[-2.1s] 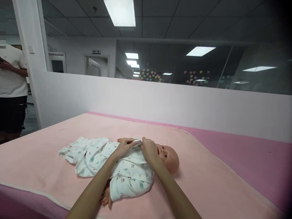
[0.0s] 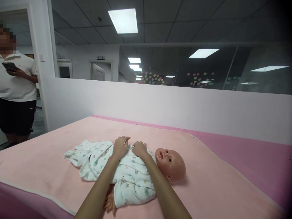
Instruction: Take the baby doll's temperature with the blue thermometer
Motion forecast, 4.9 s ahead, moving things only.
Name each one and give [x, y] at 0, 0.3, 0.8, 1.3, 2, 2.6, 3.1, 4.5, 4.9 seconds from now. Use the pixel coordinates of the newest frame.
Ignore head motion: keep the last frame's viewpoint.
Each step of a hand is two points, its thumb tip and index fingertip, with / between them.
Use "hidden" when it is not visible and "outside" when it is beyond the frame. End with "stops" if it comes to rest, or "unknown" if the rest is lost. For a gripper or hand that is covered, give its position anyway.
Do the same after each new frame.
left hand: [128, 140]/[131, 139] [130, 146]/[130, 150] [133, 146]/[128, 153] stops
right hand: [135, 148]/[134, 150] [134, 150]/[132, 150] [178, 140]/[174, 139] [174, 152]/[170, 154] [173, 153]/[166, 152] [174, 154]/[166, 152] [173, 151]/[166, 151] stops

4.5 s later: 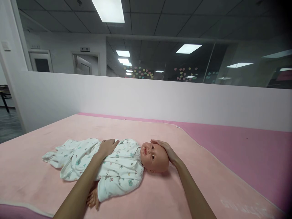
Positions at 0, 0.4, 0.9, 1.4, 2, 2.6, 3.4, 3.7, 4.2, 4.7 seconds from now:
left hand: [119, 141]/[115, 147] [119, 141]/[115, 147] [119, 140]/[115, 147] [119, 141]/[114, 148] [119, 140]/[115, 147] [119, 140]/[115, 148] [133, 157]/[134, 153] [125, 137]/[127, 139] [125, 137]/[128, 138] [124, 136]/[125, 144]
right hand: [157, 141]/[152, 141] [158, 140]/[151, 141] [159, 138]/[155, 134] [158, 139]/[154, 139] [160, 138]/[154, 139] [159, 137]/[155, 137] [175, 137]/[173, 134] [128, 153]/[123, 154] [127, 143]/[125, 144] [131, 151]/[122, 148]

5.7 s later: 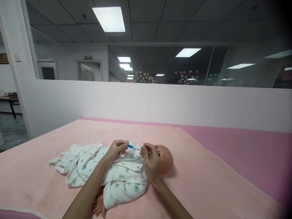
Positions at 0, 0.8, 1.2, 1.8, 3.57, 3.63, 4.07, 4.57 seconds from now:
blue-tipped thermometer: [135, 148] [133, 142] [133, 142] [132, 142] hidden hidden hidden [167, 186]
left hand: [128, 144]/[129, 144] [123, 142]/[123, 139] [123, 143]/[123, 139] [123, 142]/[122, 138] [135, 146]/[137, 143] [137, 147]/[139, 144] [140, 169]/[144, 158] [137, 166]/[143, 156]

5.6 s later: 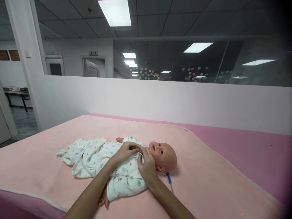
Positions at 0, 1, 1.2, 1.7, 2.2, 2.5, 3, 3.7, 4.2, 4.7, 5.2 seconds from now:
left hand: [140, 149]/[142, 150] [140, 153]/[144, 148] [140, 153]/[142, 146] [139, 152]/[142, 146] [139, 151]/[140, 148] [139, 152]/[140, 148] [140, 153]/[142, 151] [139, 153]/[141, 146] [139, 153]/[139, 145] [137, 152]/[136, 144] [138, 151]/[138, 148]
right hand: [141, 154]/[136, 146] [144, 154]/[137, 147] [143, 155]/[136, 147] [141, 152]/[137, 151] [142, 152]/[137, 148] [141, 153]/[136, 147] [143, 153]/[139, 149] [142, 152]/[137, 150] [142, 153]/[138, 153] [141, 154]/[136, 152] [140, 154]/[137, 155]

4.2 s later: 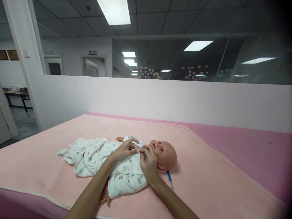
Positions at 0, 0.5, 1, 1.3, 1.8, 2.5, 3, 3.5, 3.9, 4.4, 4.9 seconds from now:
left hand: [140, 151]/[140, 144] [138, 151]/[137, 143] [138, 150]/[138, 147] [137, 150]/[140, 151] [127, 144]/[129, 148] [127, 156]/[129, 152] [127, 154]/[129, 152] [126, 153]/[127, 152] [127, 150]/[127, 151] [119, 157]/[121, 153] [115, 157]/[118, 151]
right hand: [143, 152]/[139, 152] [142, 152]/[137, 151] [141, 153]/[138, 154] [141, 153]/[138, 154] [140, 154]/[138, 155] [131, 152]/[131, 153] [132, 151]/[132, 153] [129, 153]/[127, 153] [129, 152]/[128, 152] [131, 152]/[129, 153] [118, 151]/[119, 153]

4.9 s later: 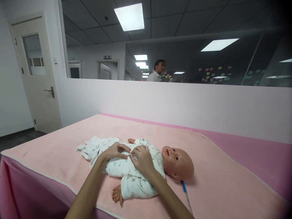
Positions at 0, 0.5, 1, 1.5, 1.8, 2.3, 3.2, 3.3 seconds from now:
left hand: [127, 159]/[130, 153] [126, 157]/[130, 154] [127, 157]/[129, 154] [127, 158]/[129, 155] [127, 157]/[130, 154] [126, 158]/[130, 155] [127, 157]/[131, 148] [127, 157]/[132, 146]

